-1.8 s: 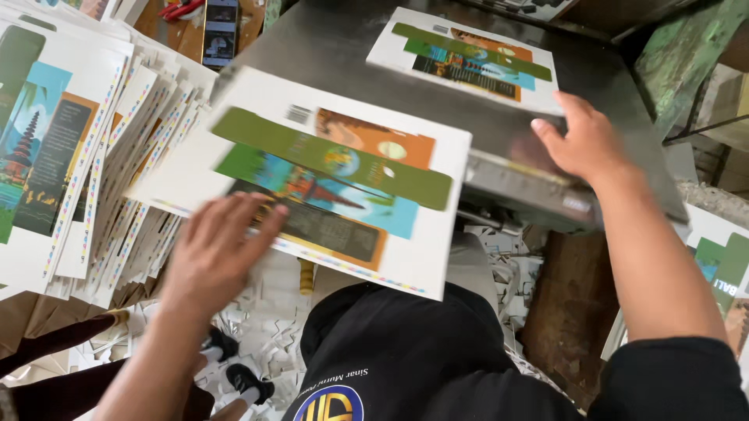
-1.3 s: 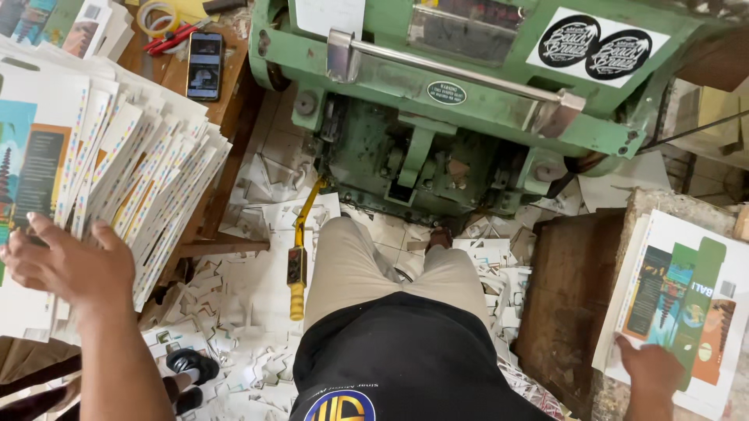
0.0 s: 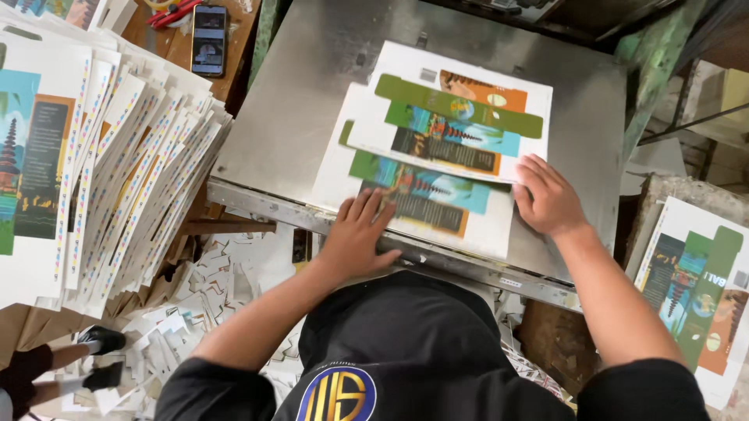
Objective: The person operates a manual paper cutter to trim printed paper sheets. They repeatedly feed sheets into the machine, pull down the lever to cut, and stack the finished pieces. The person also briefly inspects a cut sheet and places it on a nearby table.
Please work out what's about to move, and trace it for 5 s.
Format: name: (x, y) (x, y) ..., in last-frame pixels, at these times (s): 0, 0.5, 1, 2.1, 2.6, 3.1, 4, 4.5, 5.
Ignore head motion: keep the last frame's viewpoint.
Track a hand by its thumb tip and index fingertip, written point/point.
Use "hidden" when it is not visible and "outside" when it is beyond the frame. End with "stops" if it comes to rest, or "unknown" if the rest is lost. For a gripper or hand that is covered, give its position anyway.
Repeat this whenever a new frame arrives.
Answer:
printed carton sheet: (412, 187) (113, 96) (45, 163) (45, 163) (45, 163) hidden hidden hidden hidden
printed carton sheet: (454, 115) hidden hidden (431, 142) (320, 163) (59, 71) (48, 152) (48, 152) hidden
printed carton sheet: (696, 298) (696, 298) (691, 305) (561, 101) hidden hidden (455, 77) (371, 203) (21, 136)
printed carton sheet: hidden hidden hidden (696, 296) (691, 301) (688, 305) (626, 157) (446, 96) hidden
left hand: (400, 260)/(396, 212) (51, 214)/(53, 171) (221, 200)/(174, 175) (418, 229)/(407, 178) (251, 233)/(265, 210) (44, 244)/(27, 238) (441, 150)/(428, 104) (321, 264)/(337, 245) (75, 209)/(43, 200)
right hand: (515, 190)/(517, 174) (564, 152)/(588, 120) (603, 333)/(633, 348) (593, 236)/(594, 219) (543, 61)/(549, 39) (624, 309)/(637, 343) (663, 283)/(668, 265) (507, 168)/(513, 145) (637, 276)/(661, 293)

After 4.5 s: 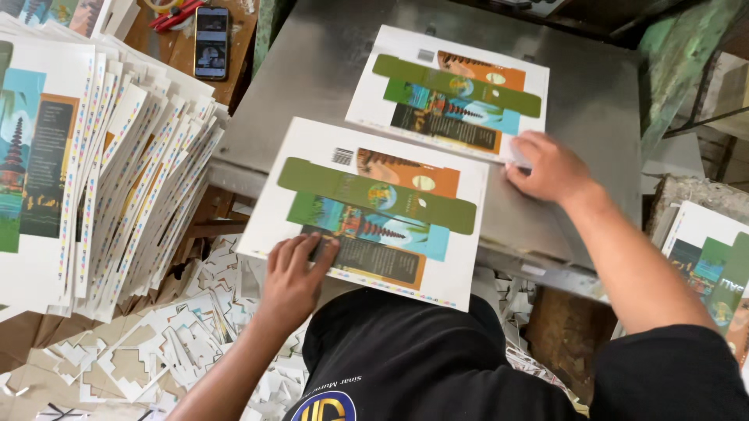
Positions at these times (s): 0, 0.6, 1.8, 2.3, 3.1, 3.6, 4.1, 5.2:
printed carton sheet: (369, 213) (15, 147) (44, 163) (44, 163) hidden hidden hidden hidden
printed carton sheet: (451, 94) hidden (443, 87) (327, 191) (42, 167) (42, 167) (42, 167) hidden
printed carton sheet: (708, 269) (708, 269) (601, 149) (456, 65) hidden hidden (414, 182) (40, 166)
printed carton sheet: hidden hidden (664, 308) (664, 308) (705, 307) (739, 306) (470, 122) hidden
printed carton sheet: hidden hidden hidden hidden hidden (691, 293) (691, 293) (701, 308)
left hand: (322, 269)/(337, 249) (75, 215)/(44, 207) (432, 169)/(423, 120) (252, 256)/(279, 237) (216, 181)/(170, 153) (439, 181)/(441, 144) (405, 243)/(401, 189) (245, 190)/(198, 158)
right hand: (513, 168)/(520, 144) (648, 279)/(673, 296) (652, 288)/(660, 266) (533, 133)/(536, 105) (622, 345)/(638, 359) (714, 371)/(711, 377) (547, 210)/(549, 191) (620, 336)/(641, 350)

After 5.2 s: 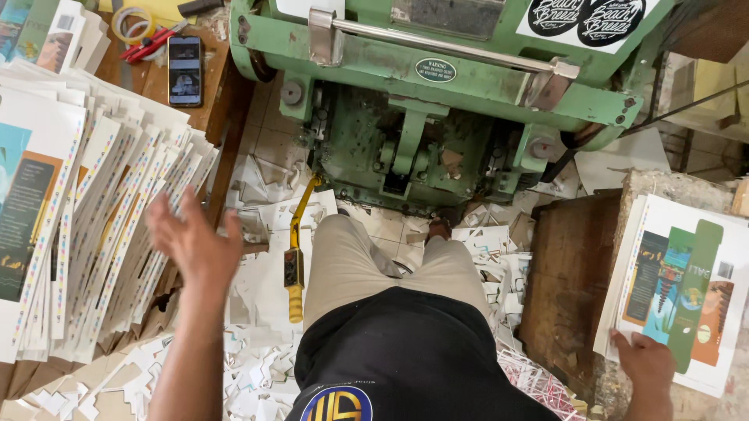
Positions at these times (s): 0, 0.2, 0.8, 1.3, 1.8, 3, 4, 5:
printed carton sheet: hidden hidden (425, 89) (346, 217) (9, 195) (28, 208) hidden hidden
printed carton sheet: (681, 295) (680, 288) (626, 139) (425, 97) hidden (417, 101) outside (20, 208)
printed carton sheet: hidden hidden (659, 267) (659, 267) (659, 267) (589, 156) hidden (3, 206)
printed carton sheet: hidden hidden hidden hidden hidden (682, 296) (682, 296) (686, 197)
left hand: (231, 221)/(182, 193) (334, 219)/(316, 181) (421, 151)/(407, 114) (292, 282)/(310, 260) (50, 267)/(19, 255) (409, 177)/(396, 133) (62, 264)/(12, 263) (422, 153)/(414, 114)
right hand: (611, 330)/(632, 341) (633, 333)/(633, 338) (653, 272)/(661, 249) (490, 162)/(491, 141) (612, 245)/(630, 248) (645, 288)/(651, 266) (620, 269)/(643, 280) (693, 316)/(700, 300)

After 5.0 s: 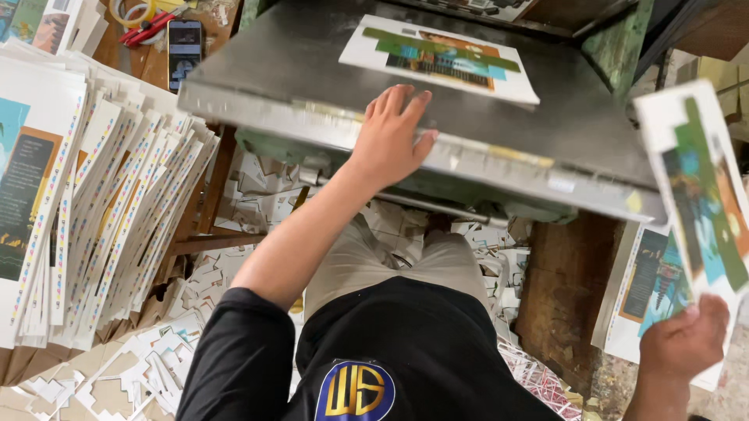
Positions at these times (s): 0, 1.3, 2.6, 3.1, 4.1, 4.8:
printed carton sheet: (702, 199) hidden (387, 202) (23, 127) (9, 188) (9, 188)
printed carton sheet: (650, 281) (675, 289) (433, 107) hidden hidden (365, 208)
printed carton sheet: hidden hidden (684, 271) (684, 271) (693, 279) (430, 98)
left hand: (435, 146)/(428, 107) (167, 213)/(112, 198) (358, 270)/(362, 236) (22, 246)/(11, 224) (420, 176)/(417, 144) (321, 263)/(330, 243)
right hand: (699, 316)/(705, 301) (603, 323)/(626, 359) (498, 179)/(499, 161) (567, 163)/(586, 138) (694, 338)/(696, 345) (493, 168)/(492, 153)

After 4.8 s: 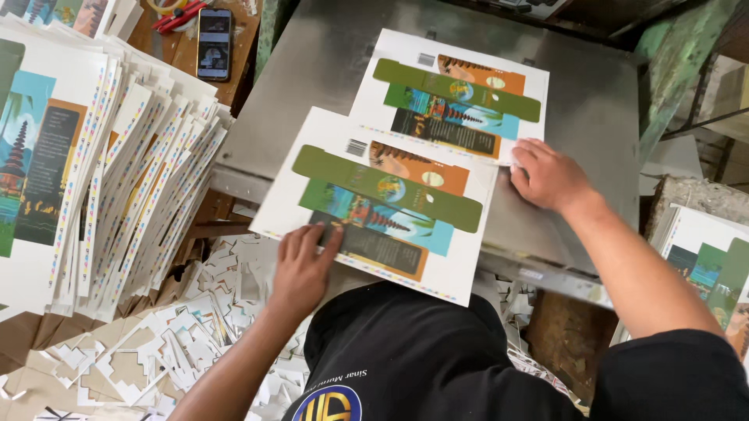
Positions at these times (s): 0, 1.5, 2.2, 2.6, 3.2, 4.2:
printed carton sheet: (380, 205) (50, 163) (50, 163) hidden hidden hidden
printed carton sheet: (454, 96) hidden (370, 202) (249, 190) (30, 169) (30, 169)
printed carton sheet: (708, 275) (727, 304) (455, 88) hidden hidden (447, 107)
printed carton sheet: hidden (689, 264) (689, 264) (689, 264) (697, 310) (697, 305)
left hand: (333, 256)/(343, 236) (428, 192)/(427, 150) (302, 262)/(321, 241) unknown
right hand: (515, 171)/(515, 156) (681, 365)/(682, 372) (519, 157)/(515, 139) (617, 155)/(640, 125) (620, 346)/(638, 360) (747, 402)/(732, 401)

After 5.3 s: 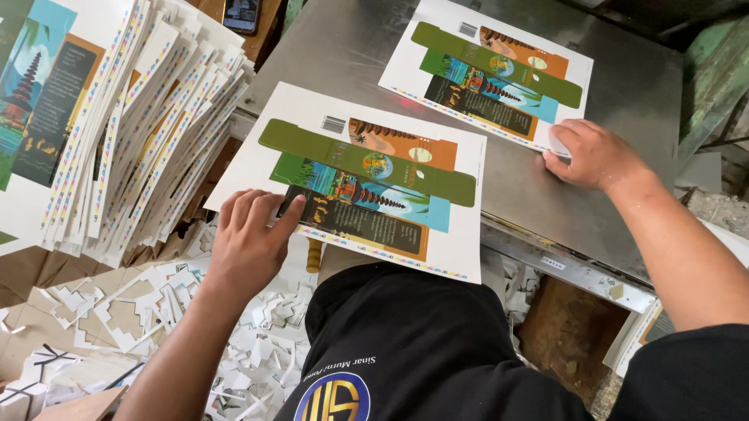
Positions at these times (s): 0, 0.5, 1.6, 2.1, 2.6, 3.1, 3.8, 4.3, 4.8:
printed carton sheet: (357, 181) (339, 194) (526, 189) (546, 199) (571, 236) (591, 257) (565, 253) (554, 242) (557, 238)
printed carton sheet: (489, 76) (450, 89) stops
left hand: (279, 226)/(301, 207) (255, 228)/(270, 215) (376, 265)/(340, 233) (367, 257)/(335, 202) (429, 193)/(443, 182) (437, 218)/(456, 230) (419, 252)/(449, 224) (403, 236)/(440, 217) (424, 270)/(450, 218)
right hand: (550, 161)/(554, 137) (514, 215)/(475, 221) (666, 278)/(699, 232) (712, 299)/(732, 252) (744, 337)/(747, 280) (715, 353)/(716, 353) (730, 334)/(728, 300) (705, 316)/(716, 264) (700, 314)/(713, 266)

